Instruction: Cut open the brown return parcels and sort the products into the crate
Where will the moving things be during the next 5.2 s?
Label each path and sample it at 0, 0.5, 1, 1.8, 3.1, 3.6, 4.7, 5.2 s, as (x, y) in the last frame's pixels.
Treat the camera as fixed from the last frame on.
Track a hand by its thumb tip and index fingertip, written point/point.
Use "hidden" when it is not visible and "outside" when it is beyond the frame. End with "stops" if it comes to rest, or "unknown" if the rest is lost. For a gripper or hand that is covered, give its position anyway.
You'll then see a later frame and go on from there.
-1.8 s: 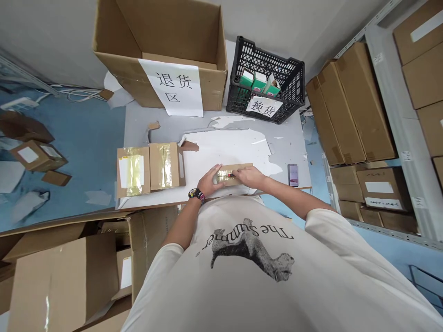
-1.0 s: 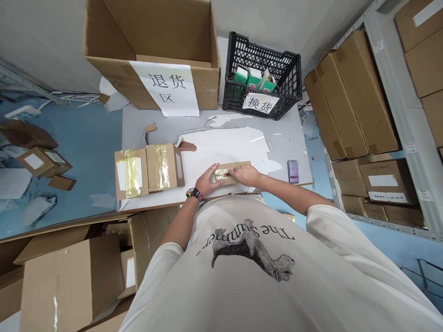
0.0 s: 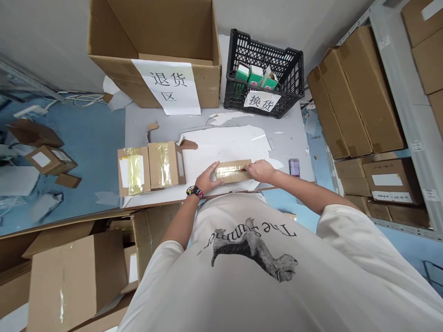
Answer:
red and black utility knife: (246, 169) (235, 170) (233, 172) (243, 171) (263, 170) stops
left hand: (222, 181)/(220, 162) (223, 180)/(220, 162) (224, 181)/(221, 161) (223, 181)/(220, 162) (221, 181)/(217, 163) (239, 180)/(240, 169) (247, 181)/(246, 171) (247, 181)/(245, 172)
right hand: (253, 171)/(250, 172) (241, 173)/(239, 172) (238, 174)/(236, 172) (250, 171)/(247, 172) (268, 170)/(265, 172) (268, 171)/(265, 171) (269, 171)/(266, 171) (265, 173)/(262, 176)

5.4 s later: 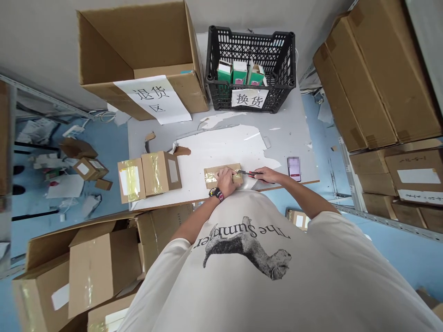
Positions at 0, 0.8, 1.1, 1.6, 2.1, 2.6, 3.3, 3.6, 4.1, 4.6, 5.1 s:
red and black utility knife: (254, 174) (256, 182) (258, 175) (252, 177) (251, 176) (250, 174) (252, 170) (252, 164) (259, 166) (224, 172) (190, 182)
left hand: (238, 184)/(236, 175) (237, 184)/(234, 175) (238, 183)/(234, 176) (236, 183)/(235, 176) (236, 184)/(234, 178) (236, 184)/(235, 178) (237, 184)/(235, 177) (237, 183)/(235, 176) (236, 183)/(238, 174) (225, 184)/(227, 175) (188, 187)/(193, 184)
right hand: (252, 177)/(253, 179) (256, 187)/(257, 188) (260, 177)/(256, 175) (255, 181)/(250, 172) (256, 182)/(251, 173) (254, 180)/(247, 170) (257, 174)/(249, 167) (256, 169)/(249, 161) (263, 170)/(259, 162) (219, 177)/(224, 171) (212, 188)/(214, 177)

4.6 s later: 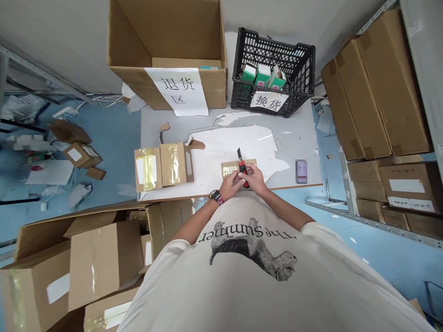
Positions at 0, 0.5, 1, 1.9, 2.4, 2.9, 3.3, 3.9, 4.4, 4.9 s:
red and black utility knife: (242, 168) (205, 175) (209, 180) (213, 182) (213, 183) (214, 188) (203, 183) (205, 184) (211, 189) (215, 184)
left hand: (244, 179)/(244, 171) (205, 180)/(206, 178) (207, 182)/(209, 178) (210, 184)/(212, 181) (210, 184)/(214, 183) (211, 190)/(214, 187) (201, 187)/(204, 179) (203, 191)/(206, 181) (207, 195)/(211, 185) (209, 191)/(215, 182)
right hand: (239, 172)/(241, 167) (226, 183)/(228, 173) (228, 184)/(230, 173) (227, 187)/(229, 180) (230, 181)/(228, 182) (231, 178)/(231, 181) (233, 175)/(227, 169) stops

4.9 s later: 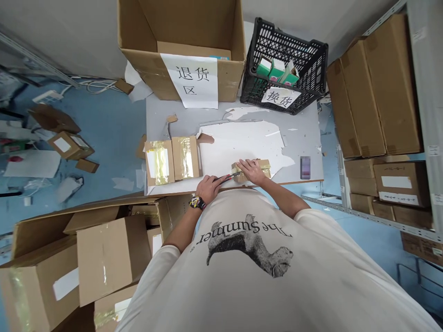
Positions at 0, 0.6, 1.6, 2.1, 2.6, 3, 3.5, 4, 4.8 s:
red and black utility knife: (226, 178) (228, 171) (223, 161) (236, 153) (253, 160) stops
left hand: (220, 185)/(226, 176) (221, 179)/(227, 172) (219, 174)/(216, 163) (229, 169)/(233, 167) (249, 175)/(251, 175) (244, 179)/(244, 177) (236, 171)/(238, 170) (237, 170)/(242, 161) (237, 174)/(242, 163)
right hand: (244, 171)/(236, 164) (244, 170)/(236, 163) (259, 163)/(256, 160) (253, 178)/(252, 168) (250, 181)/(249, 181) (254, 180)/(253, 178) (264, 171)/(259, 171) stops

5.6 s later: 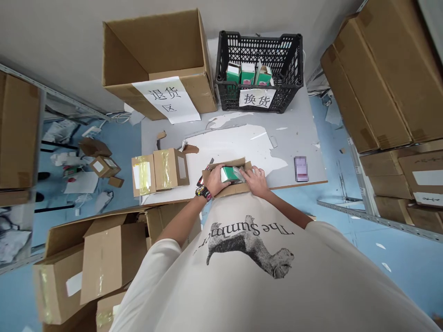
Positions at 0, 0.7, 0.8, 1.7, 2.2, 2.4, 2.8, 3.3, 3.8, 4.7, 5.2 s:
green and white product box: (230, 173) (210, 169) (209, 167) (240, 139) (240, 140) (235, 140) (234, 142) (234, 145) (234, 144) (232, 144) (227, 145)
left hand: (229, 182)/(226, 166) (206, 175)/(197, 158) (203, 171)/(193, 157) (236, 149)/(234, 134) (237, 153)/(236, 139) (234, 152)/(233, 140) (229, 155)/(234, 153) (232, 150)/(237, 141) (232, 150)/(231, 144) (233, 154)/(232, 140) (232, 153)/(232, 139)
right hand: (248, 180)/(240, 170) (245, 178)/(238, 173) (244, 177)/(238, 172) (258, 153)/(255, 150) (246, 150)/(243, 140) (239, 150)/(238, 135) (243, 143)/(238, 146) (237, 146)/(235, 137) (237, 146)/(235, 138) (233, 148)/(235, 145) (227, 148)/(230, 142)

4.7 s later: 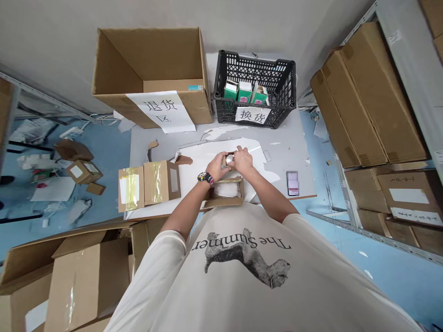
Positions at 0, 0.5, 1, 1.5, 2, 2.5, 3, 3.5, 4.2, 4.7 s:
green and white product box: (229, 162) (224, 163) (226, 163) (225, 162) (221, 174) stops
pink bottle with silver cap: (230, 159) (227, 157) (229, 158) (234, 143) (237, 142) (225, 154) (212, 142) (227, 146) (229, 152) (241, 144)
left hand: (229, 168)/(228, 154) (227, 167)/(228, 153) (230, 165)/(228, 153) (229, 167)/(225, 148) (213, 144)/(226, 148) (214, 149)/(230, 159) (209, 157)/(181, 123) (210, 172)/(204, 167) (208, 185)/(199, 152) (224, 166)/(219, 143)
right hand: (228, 162)/(230, 158) (222, 161)/(225, 155) (227, 158)/(232, 154) (240, 142)/(240, 137) (253, 143)/(254, 127) (215, 162)/(226, 125) (242, 142)/(242, 130) (259, 134)/(256, 116) (236, 142)/(252, 120) (247, 140)/(261, 116)

